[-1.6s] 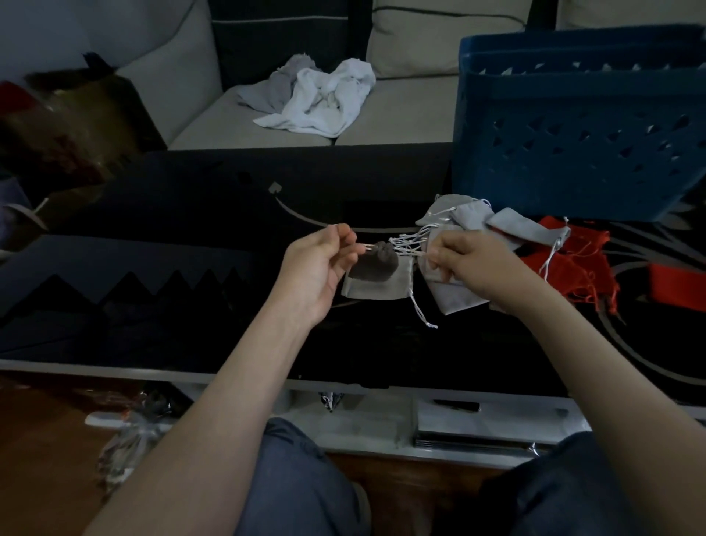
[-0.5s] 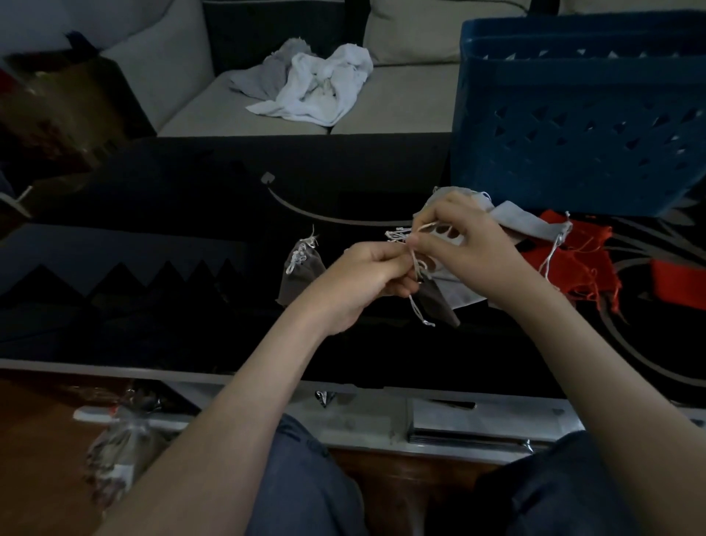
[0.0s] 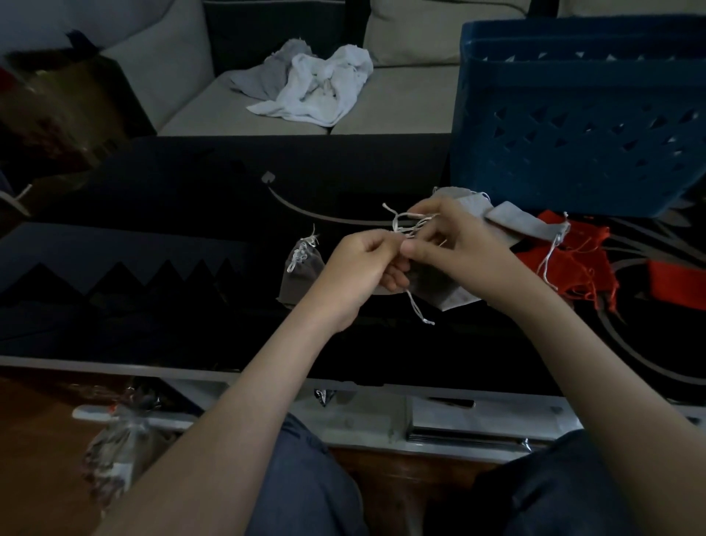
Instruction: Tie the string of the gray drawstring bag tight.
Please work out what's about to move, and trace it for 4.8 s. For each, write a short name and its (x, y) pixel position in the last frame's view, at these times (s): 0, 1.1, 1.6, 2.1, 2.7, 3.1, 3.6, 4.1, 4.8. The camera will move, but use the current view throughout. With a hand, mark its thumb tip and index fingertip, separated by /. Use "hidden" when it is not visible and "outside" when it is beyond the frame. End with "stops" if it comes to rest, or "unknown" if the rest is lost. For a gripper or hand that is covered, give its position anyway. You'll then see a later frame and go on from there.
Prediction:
small dark gray drawstring bag: (431, 283) (408, 298) (403, 286) (417, 286) (420, 281) (419, 286) (418, 282) (396, 284) (391, 255)
left hand: (400, 239)/(420, 251) (402, 252)/(408, 271) (391, 227)/(397, 244) (395, 239)/(401, 243) (396, 229)/(393, 231) (408, 235)/(414, 226) (407, 231)/(413, 227) (402, 245)/(405, 243) (352, 232)/(360, 238)
right hand: (399, 243)/(404, 213) (418, 236)/(422, 248) (391, 260)/(384, 246) (409, 259)/(404, 252) (408, 231)/(385, 237) (410, 238)/(403, 244) (414, 231)/(409, 242) (433, 217)/(431, 223) (470, 207)/(494, 187)

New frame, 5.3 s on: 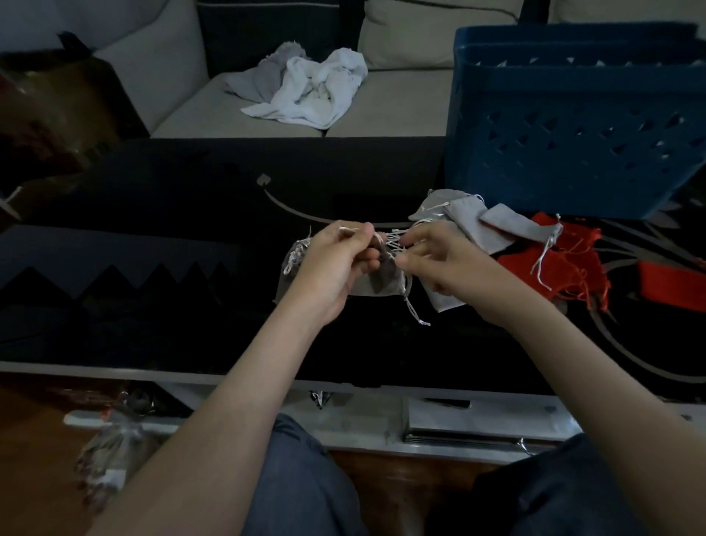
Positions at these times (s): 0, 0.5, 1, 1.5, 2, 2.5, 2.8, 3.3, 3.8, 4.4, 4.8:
small dark gray drawstring bag: (383, 272) (401, 284) (408, 295) (406, 280) (408, 281) (389, 266) (401, 266) (396, 285) (403, 287) (398, 287) (395, 289)
left hand: (371, 227)/(380, 232) (384, 232)/(390, 240) (383, 231)/(381, 200) (399, 232)/(407, 242) (404, 238)/(418, 251) (389, 222)/(399, 230) (389, 222)/(411, 225) (396, 236)/(400, 238) (396, 243)/(410, 245) (407, 242)/(410, 255) (405, 240)/(411, 250)
right hand: (394, 256)/(397, 241) (390, 246)/(385, 246) (393, 249)/(392, 255) (402, 233)/(401, 223) (405, 225)/(410, 227) (405, 243)/(406, 248) (408, 249)/(405, 256) (427, 236)/(432, 254) (411, 249)/(401, 243) (409, 248)/(407, 245) (409, 244)/(406, 252)

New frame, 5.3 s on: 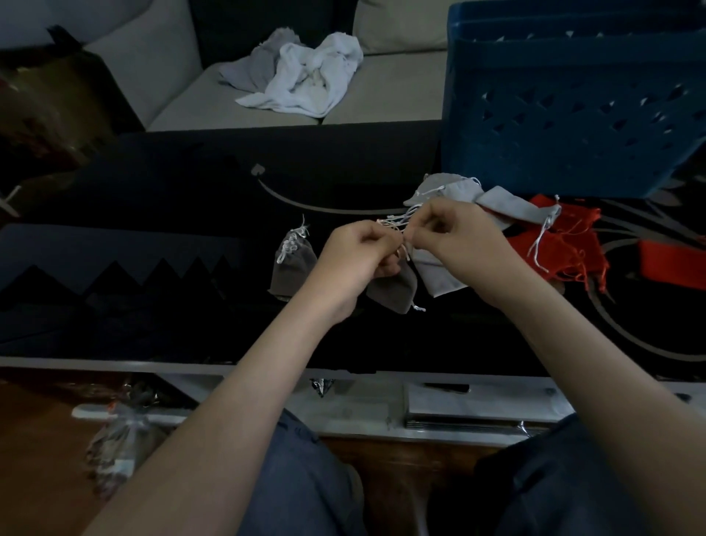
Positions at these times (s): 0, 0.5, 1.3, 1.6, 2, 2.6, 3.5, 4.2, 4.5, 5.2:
small dark gray drawstring bag: (394, 287) (392, 276) (392, 266) (389, 259) (393, 268) (402, 269) (423, 272) (409, 268) (413, 268) (396, 275)
left hand: (395, 238)/(406, 242) (397, 219)/(408, 225) (391, 217)/(401, 218) (387, 222)/(397, 220) (391, 213)/(400, 217) (399, 213)/(409, 214) (404, 229)/(415, 225) (402, 232)/(400, 225) (404, 227)/(413, 221) (396, 234)/(404, 231)
right hand: (407, 233)/(408, 236) (391, 239)/(395, 242) (389, 232)/(398, 231) (392, 240)/(398, 233) (405, 226)/(401, 227) (402, 224)/(405, 234) (411, 222)/(409, 237) (405, 226)/(404, 233) (411, 221)/(406, 230) (399, 238)/(400, 241)

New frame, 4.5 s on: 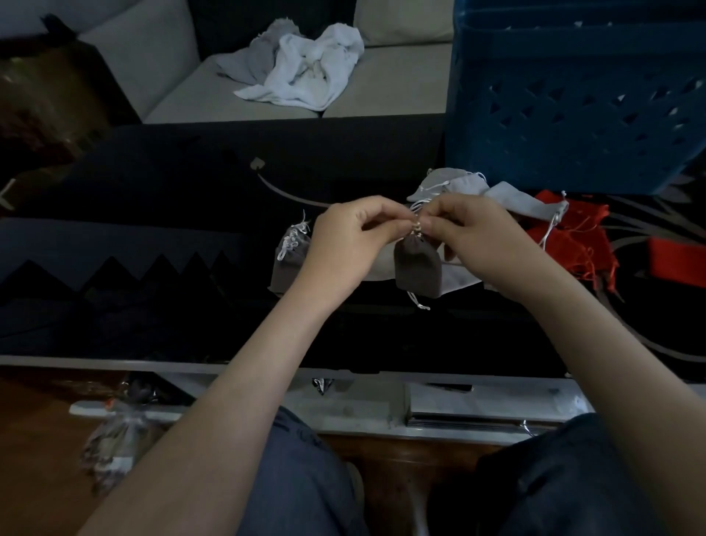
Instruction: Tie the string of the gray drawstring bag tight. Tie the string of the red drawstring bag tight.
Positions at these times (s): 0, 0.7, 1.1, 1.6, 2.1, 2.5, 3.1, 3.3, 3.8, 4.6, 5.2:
small dark gray drawstring bag: (418, 266) (400, 273) (412, 267) (418, 267) (416, 258) (418, 256) (413, 254) (403, 245) (376, 246) (289, 277) (279, 269)
light gray drawstring bag: (382, 265) (382, 265) (382, 265) (382, 265) (382, 265) (382, 265) (382, 265) (382, 265) (382, 265) (347, 253) (359, 278)
left hand: (409, 224)/(419, 217) (401, 231)/(409, 227) (401, 229)/(406, 227) (402, 222)/(400, 219) (408, 210)/(406, 207) (409, 207)/(406, 196) (391, 203)/(385, 212) (377, 211)/(386, 222) (377, 215)/(356, 213) (279, 272)/(260, 264) (341, 241)/(360, 219)
right hand: (416, 217)/(411, 227) (404, 234)/(405, 238) (408, 231)/(411, 234) (409, 218)/(412, 226) (419, 214)/(402, 210) (418, 206)/(412, 215) (413, 204)/(408, 212) (421, 198)/(420, 209) (391, 201)/(386, 208) (337, 272)/(332, 256) (371, 268)/(367, 264)

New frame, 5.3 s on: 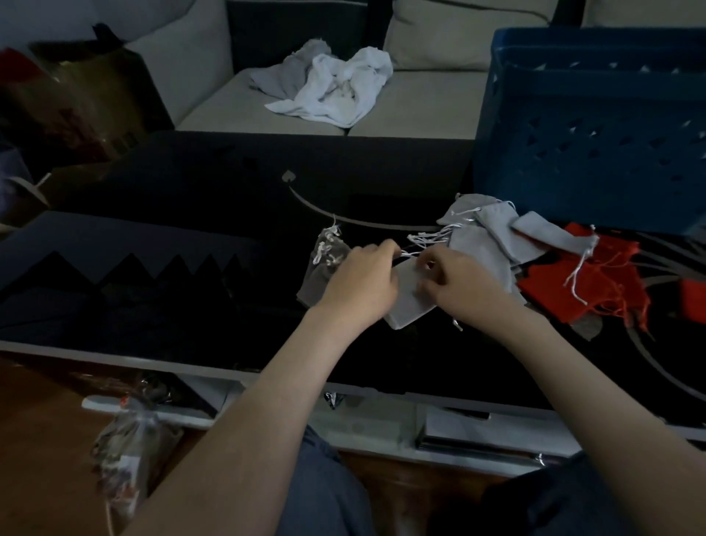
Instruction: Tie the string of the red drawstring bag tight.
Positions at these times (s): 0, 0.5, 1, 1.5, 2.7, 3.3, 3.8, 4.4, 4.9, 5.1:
light gray drawstring bag: (409, 295) (427, 302) (446, 293) (450, 297) (425, 295) (433, 303) (447, 340) (435, 334) (430, 328) (432, 326)
left hand: (391, 267)/(396, 252) (395, 240)/(380, 274) (397, 222)/(423, 229) (378, 226)/(401, 231) (367, 229)/(391, 226) (378, 232)/(393, 248) (463, 265)/(472, 302) (456, 244)/(473, 305) (443, 240)/(451, 286) (436, 237)/(451, 284)
right hand: (419, 279)/(416, 261) (444, 275)/(443, 270) (450, 255)/(446, 249) (452, 262)/(455, 261) (469, 244)/(465, 255) (492, 232)/(483, 229) (436, 251)/(434, 243) (453, 232)/(450, 223) (441, 247)/(439, 218) (441, 251)/(434, 220)

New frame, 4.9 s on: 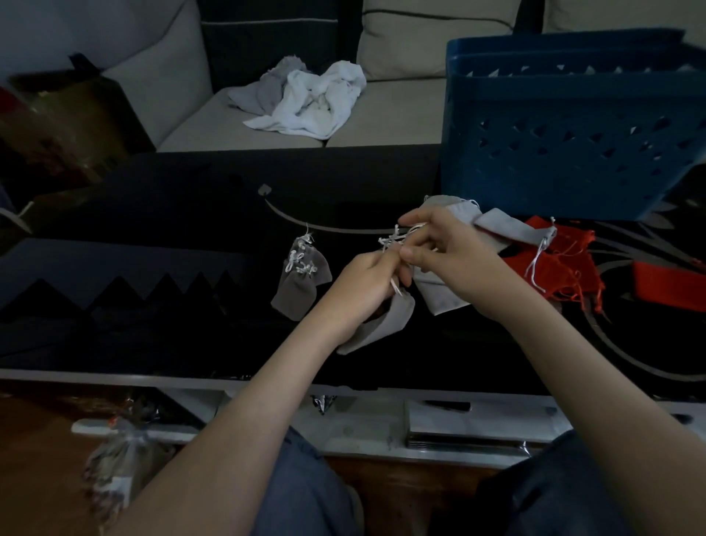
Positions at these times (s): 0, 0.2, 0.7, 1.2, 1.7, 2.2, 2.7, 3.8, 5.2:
light gray drawstring bag: (383, 322) (385, 320) (386, 320) (416, 320) (420, 318) (429, 303) (427, 313) (415, 298) (386, 310)
left hand: (401, 240)/(410, 283) (395, 237)/(411, 281) (391, 235)/(406, 279) (395, 238)/(402, 269) (382, 227)/(396, 248) (393, 248)/(396, 244) (390, 261)/(385, 256) (397, 237)/(403, 235) (381, 236)/(381, 210)
right hand: (401, 247)/(397, 220) (402, 251)/(393, 222) (393, 254)/(391, 250) (403, 233)/(410, 222) (391, 267)/(386, 237) (409, 259)/(401, 230) (399, 253)/(385, 250) (427, 208)/(420, 207) (390, 247)/(388, 253)

